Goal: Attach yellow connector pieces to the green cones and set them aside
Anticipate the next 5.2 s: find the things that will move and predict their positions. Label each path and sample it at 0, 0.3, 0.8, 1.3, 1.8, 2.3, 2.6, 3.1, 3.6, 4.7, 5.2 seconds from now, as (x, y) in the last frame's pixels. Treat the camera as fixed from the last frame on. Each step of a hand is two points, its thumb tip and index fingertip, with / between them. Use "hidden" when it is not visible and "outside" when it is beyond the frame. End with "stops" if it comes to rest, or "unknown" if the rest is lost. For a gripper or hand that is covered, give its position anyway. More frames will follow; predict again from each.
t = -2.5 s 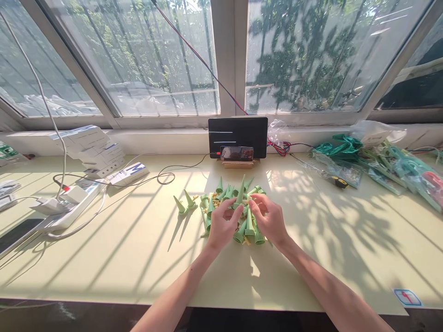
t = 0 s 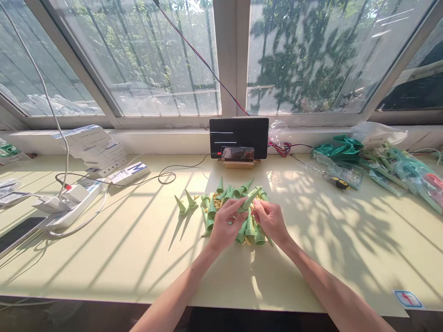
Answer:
green paper cone: (248, 199) (242, 195) (242, 196) (246, 200) (241, 194) (243, 196) (246, 197) (248, 201) (240, 195) stops
left hand: (247, 213)/(249, 199) (245, 208)/(243, 200) (244, 208)/(242, 201) (247, 212)/(247, 198) (243, 206)/(241, 201) (244, 208)/(242, 198) (246, 212)/(246, 198) (248, 214)/(249, 200) (242, 205)/(241, 200) stops
right hand: (253, 200)/(254, 217) (251, 201)/(250, 209) (250, 204)/(248, 209) (253, 200)/(256, 214) (247, 205)/(248, 206) (249, 206)/(249, 212) (253, 202)/(254, 218) (254, 200)/(257, 219) (248, 204)/(246, 206) (250, 202)/(250, 211) (248, 206)/(247, 210)

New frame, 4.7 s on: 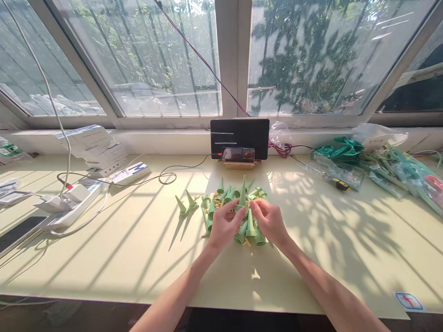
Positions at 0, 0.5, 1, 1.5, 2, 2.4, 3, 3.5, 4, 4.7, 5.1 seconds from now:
left hand: (245, 209)/(242, 199) (244, 206)/(242, 203) (247, 212)/(246, 200) (249, 215)/(250, 201) (243, 206)/(242, 201) (245, 209)/(242, 200) (247, 211)/(246, 198) (245, 208)/(243, 202) (249, 213)/(248, 200) (246, 210)/(249, 203) (247, 209)/(251, 207)
right hand: (250, 202)/(251, 212) (248, 207)/(248, 211) (254, 204)/(257, 219) (254, 199)/(258, 217) (249, 204)/(247, 206) (250, 204)/(249, 211) (252, 199)/(254, 216) (249, 205)/(248, 210) (254, 200)/(255, 216) (250, 208)/(251, 210) (248, 209)/(251, 209)

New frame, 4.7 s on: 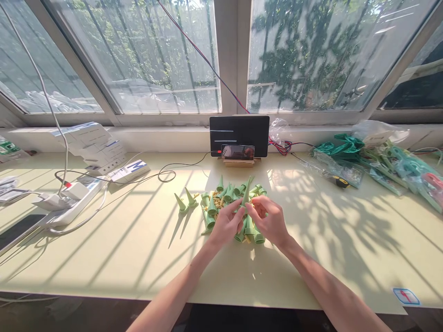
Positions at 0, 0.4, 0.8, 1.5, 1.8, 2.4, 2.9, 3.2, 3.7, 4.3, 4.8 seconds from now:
green paper cone: (246, 194) (248, 193) (248, 192) (247, 193) (239, 189) (238, 202) stops
left hand: (245, 208)/(249, 201) (246, 207)/(251, 204) (245, 205)/(250, 201) (246, 206)/(249, 214) (239, 203)/(237, 197) (241, 208)/(238, 208) (245, 215)/(248, 216) (260, 238)/(258, 243) stops
right hand: (249, 205)/(251, 207) (247, 207)/(250, 207) (248, 207)/(250, 203) (250, 207)/(248, 203) (251, 203)/(250, 194) (262, 194)/(258, 195) (267, 189)/(265, 192) (260, 196)/(258, 196) (259, 195)/(257, 199) (257, 196)/(257, 200) (260, 194)/(260, 201)

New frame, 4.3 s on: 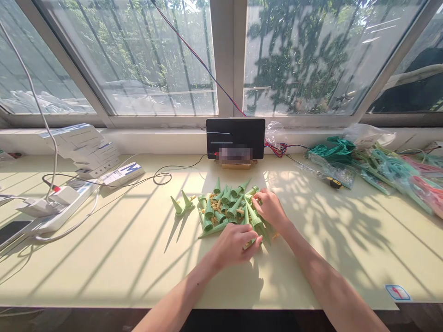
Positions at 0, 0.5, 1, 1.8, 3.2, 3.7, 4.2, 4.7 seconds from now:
small yellow connector piece: hidden hidden (257, 194) (264, 190) (240, 208) (237, 208) (239, 206) (253, 195)
left hand: (257, 239)/(253, 245) (257, 239)/(252, 245) (257, 239)/(253, 245) (257, 237)/(252, 245) (237, 204)/(234, 203) (237, 205)/(233, 209) (238, 205)/(238, 214) (229, 200)/(232, 211)
right hand: (254, 198)/(254, 202) (257, 196)/(257, 203) (259, 193)/(259, 201) (266, 189)/(265, 194) (245, 209)/(242, 206) (241, 212)/(239, 208) (244, 208)/(239, 210) (256, 195)/(254, 198)

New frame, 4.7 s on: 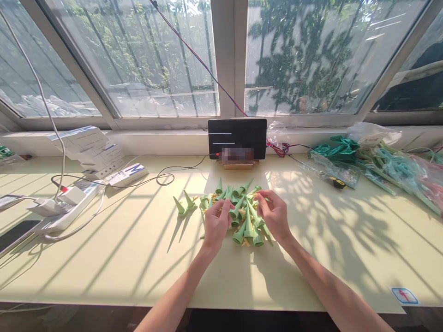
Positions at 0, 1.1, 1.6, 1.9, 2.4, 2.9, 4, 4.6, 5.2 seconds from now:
green paper cone: (237, 207) (238, 205) (237, 201) (235, 195) (233, 191) (234, 191) (232, 193) stops
small yellow connector piece: (255, 196) (254, 197) (255, 197) (256, 196) (254, 197) (252, 198) (249, 200) (247, 201) (243, 203)
left hand: (231, 200)/(234, 211) (239, 211)/(238, 206) (237, 209)/(238, 205) (232, 202)/(233, 199) (232, 201)/(232, 196) (233, 202)/(233, 197) (238, 204)/(233, 198) stops
right hand: (258, 195)/(256, 198) (256, 197)/(253, 199) (256, 197)/(252, 199) (257, 196)/(253, 199) (255, 198)/(252, 201) (254, 199)/(250, 200) (251, 202)/(248, 202) (250, 203)/(247, 203) (247, 205)/(243, 204)

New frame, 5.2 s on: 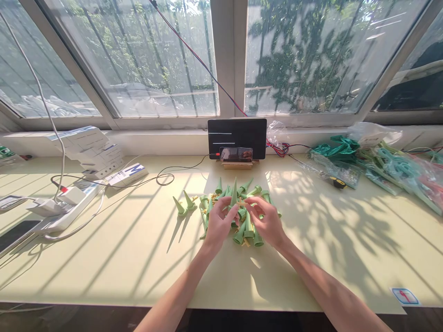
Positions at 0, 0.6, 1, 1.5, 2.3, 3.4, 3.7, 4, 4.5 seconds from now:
left hand: (239, 205)/(234, 200) (240, 206)/(235, 201) (240, 206)/(235, 202) (240, 205)/(234, 201) (241, 206)/(236, 202) (241, 205)/(236, 202) (242, 207)/(237, 202) (245, 212)/(239, 202) (247, 215)/(241, 204)

